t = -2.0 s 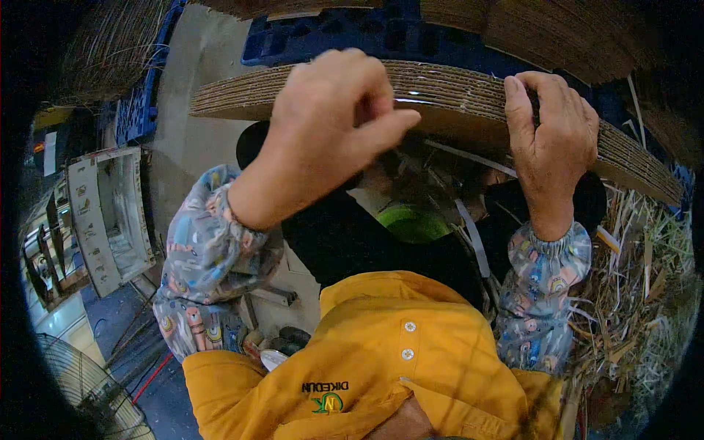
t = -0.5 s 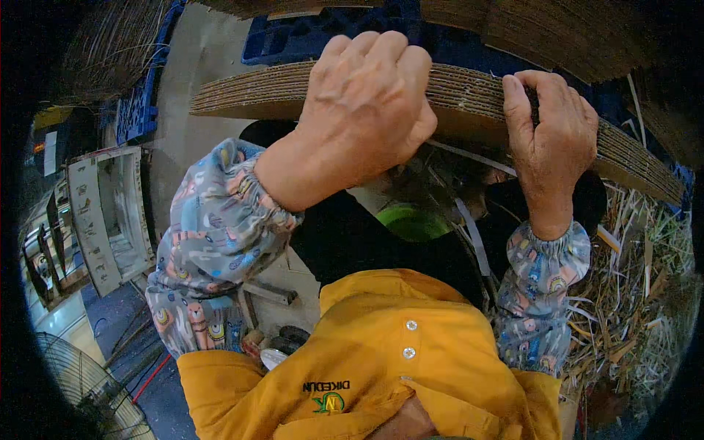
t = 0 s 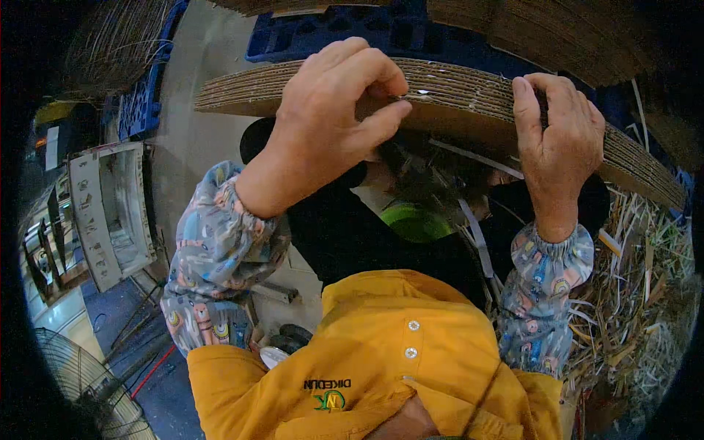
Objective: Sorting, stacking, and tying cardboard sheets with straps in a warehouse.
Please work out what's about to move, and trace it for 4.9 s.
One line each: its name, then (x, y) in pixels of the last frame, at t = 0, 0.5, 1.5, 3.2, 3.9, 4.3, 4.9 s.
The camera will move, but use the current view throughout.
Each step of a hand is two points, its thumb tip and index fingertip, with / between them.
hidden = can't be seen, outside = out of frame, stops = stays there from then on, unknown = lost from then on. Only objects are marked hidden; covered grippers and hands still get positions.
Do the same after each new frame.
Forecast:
bundle of flat cardboard sheets: (456, 102) (460, 104) (460, 104) (465, 107) (477, 112) (467, 107) (466, 107)
left hand: (394, 99)/(387, 86) (410, 101)/(393, 87) (431, 150)/(419, 145) (418, 101)/(422, 95) (426, 109)/(425, 96) (419, 97)/(415, 91) (385, 90)/(378, 85)

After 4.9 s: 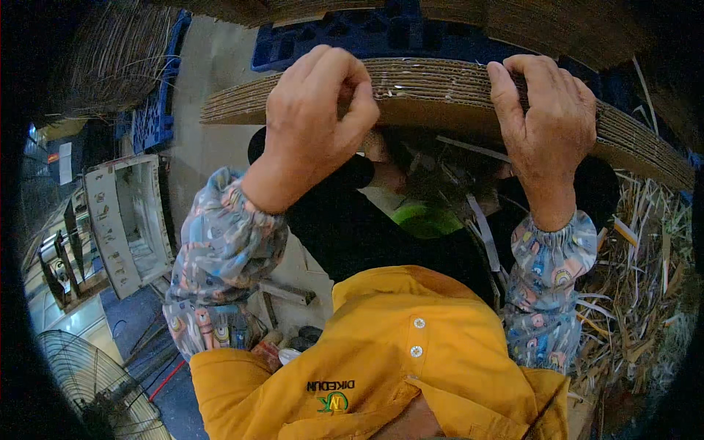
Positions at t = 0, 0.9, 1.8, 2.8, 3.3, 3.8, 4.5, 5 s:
bundle of flat cardboard sheets: (451, 97) hidden (449, 99) (444, 98) (451, 100) (448, 96) (476, 86) (485, 80)
left hand: (368, 88)/(359, 84) (399, 106)/(382, 91) (357, 108)/(346, 98) (392, 87)/(386, 75) (407, 88)/(401, 80) (399, 132)/(382, 116) (298, 81)/(289, 37) (289, 81)/(281, 42)

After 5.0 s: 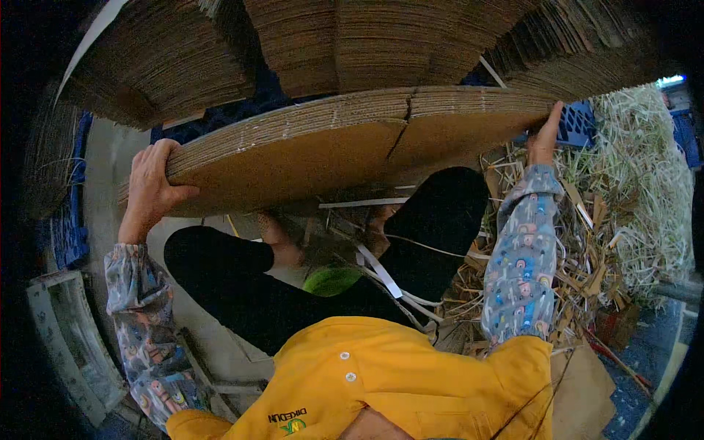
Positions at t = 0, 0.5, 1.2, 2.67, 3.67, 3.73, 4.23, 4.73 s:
bundle of flat cardboard sheets: (336, 145) (334, 148) (307, 161) (316, 91) outside outside hidden outside
left hand: (187, 186)/(176, 150) (191, 187)/(178, 151) (187, 204)/(170, 170) (235, 68)/outside (154, 214)/(148, 184) (159, 201)/(156, 165) unknown
right hand: (562, 102)/(548, 97) (551, 94)/(540, 92) (389, 140)/(393, 102) (376, 177)/(351, 176) (637, 64)/(627, 55) (623, 86)/(615, 83) unknown

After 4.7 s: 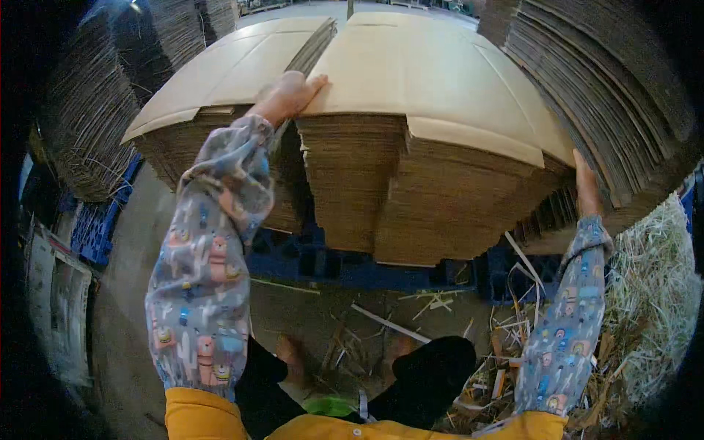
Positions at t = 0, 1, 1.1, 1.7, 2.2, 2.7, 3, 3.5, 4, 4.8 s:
bundle of flat cardboard sheets: (424, 71) (398, 53) stops
bundle of flat cardboard sheets: (231, 68) (231, 68) (231, 68) (256, 59) (255, 54) (235, 72) (224, 71) (201, 146) (235, 174) (237, 194)
left hand: (327, 93)/(303, 94) (282, 247)/(268, 225) (282, 255)/(269, 235) (284, 258)/(275, 246) (285, 260)/(277, 250) (288, 256)/(281, 248) (292, 257)/(285, 249) (99, 253)/(99, 238) (123, 258)/(126, 262) (169, 311)/(184, 302)
right hand: (575, 153)/(574, 152) (377, 170)/(383, 154) (341, 168)/(347, 151) (279, 80)/(281, 88) (274, 66)/(282, 72) (210, 107)/(216, 108) (198, 107)/(204, 108) (234, 224)/(239, 219) (319, 235)/(321, 229) (280, 176)/(306, 162)

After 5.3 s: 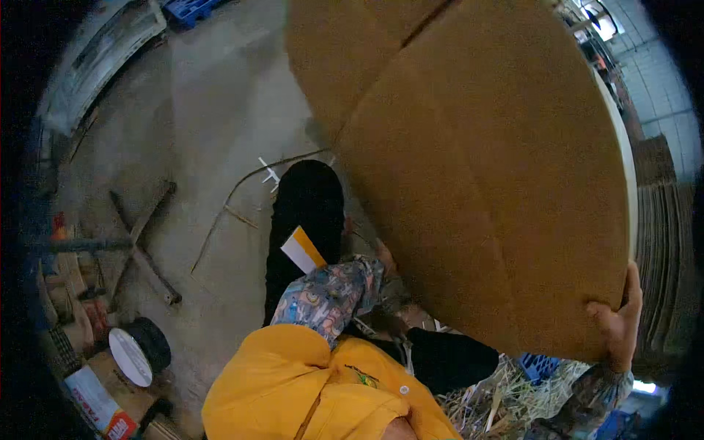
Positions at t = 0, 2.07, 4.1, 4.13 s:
bundle of flat cardboard sheets: (473, 165) (443, 255) (505, 275) (507, 278)
left hand: (377, 225)/(397, 231) (245, 16)/(244, 13) (480, 230)/(500, 196) (481, 232)/(501, 198)
right hand: (586, 306)/(613, 252) (503, 329)/(500, 320) (548, 322)/(548, 316) (551, 319)/(551, 313)

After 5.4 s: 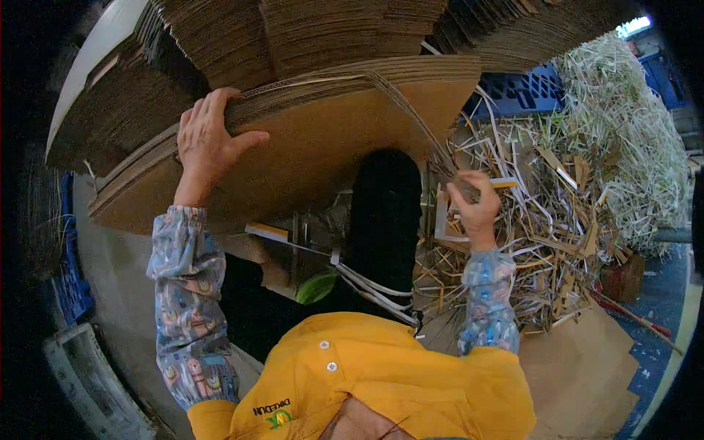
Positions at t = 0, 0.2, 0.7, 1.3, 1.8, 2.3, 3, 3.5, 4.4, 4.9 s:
bundle of flat cardboard sheets: (303, 137) (299, 138) (271, 151) (238, 156) (236, 173) (219, 167) (223, 175) (215, 195) (222, 173) (241, 152)
bunch of cardboard trim strips: (385, 88) (347, 121) (352, 138) (269, 98) (292, 104) (241, 96) (224, 101) (122, 171) (203, 213) (156, 220)
left hand: (262, 130)/(234, 92) (260, 126)/(231, 92) (265, 127)/(240, 104) (183, 173)/(158, 142) (211, 177)/(180, 148) (204, 127)/(174, 95) (199, 135)/(170, 106) (171, 125)/(156, 104) (181, 154)/(159, 128) (141, 150)/(146, 144)
right hand: (442, 190)/(456, 180) (438, 229)/(445, 215) (416, 173)/(425, 162) (277, 127)/(271, 81) (301, 141)/(300, 88) (237, 137)/(264, 91) (228, 112)/(248, 106) (132, 188)/(146, 174) (211, 217)/(215, 213) (279, 79)/(294, 71)

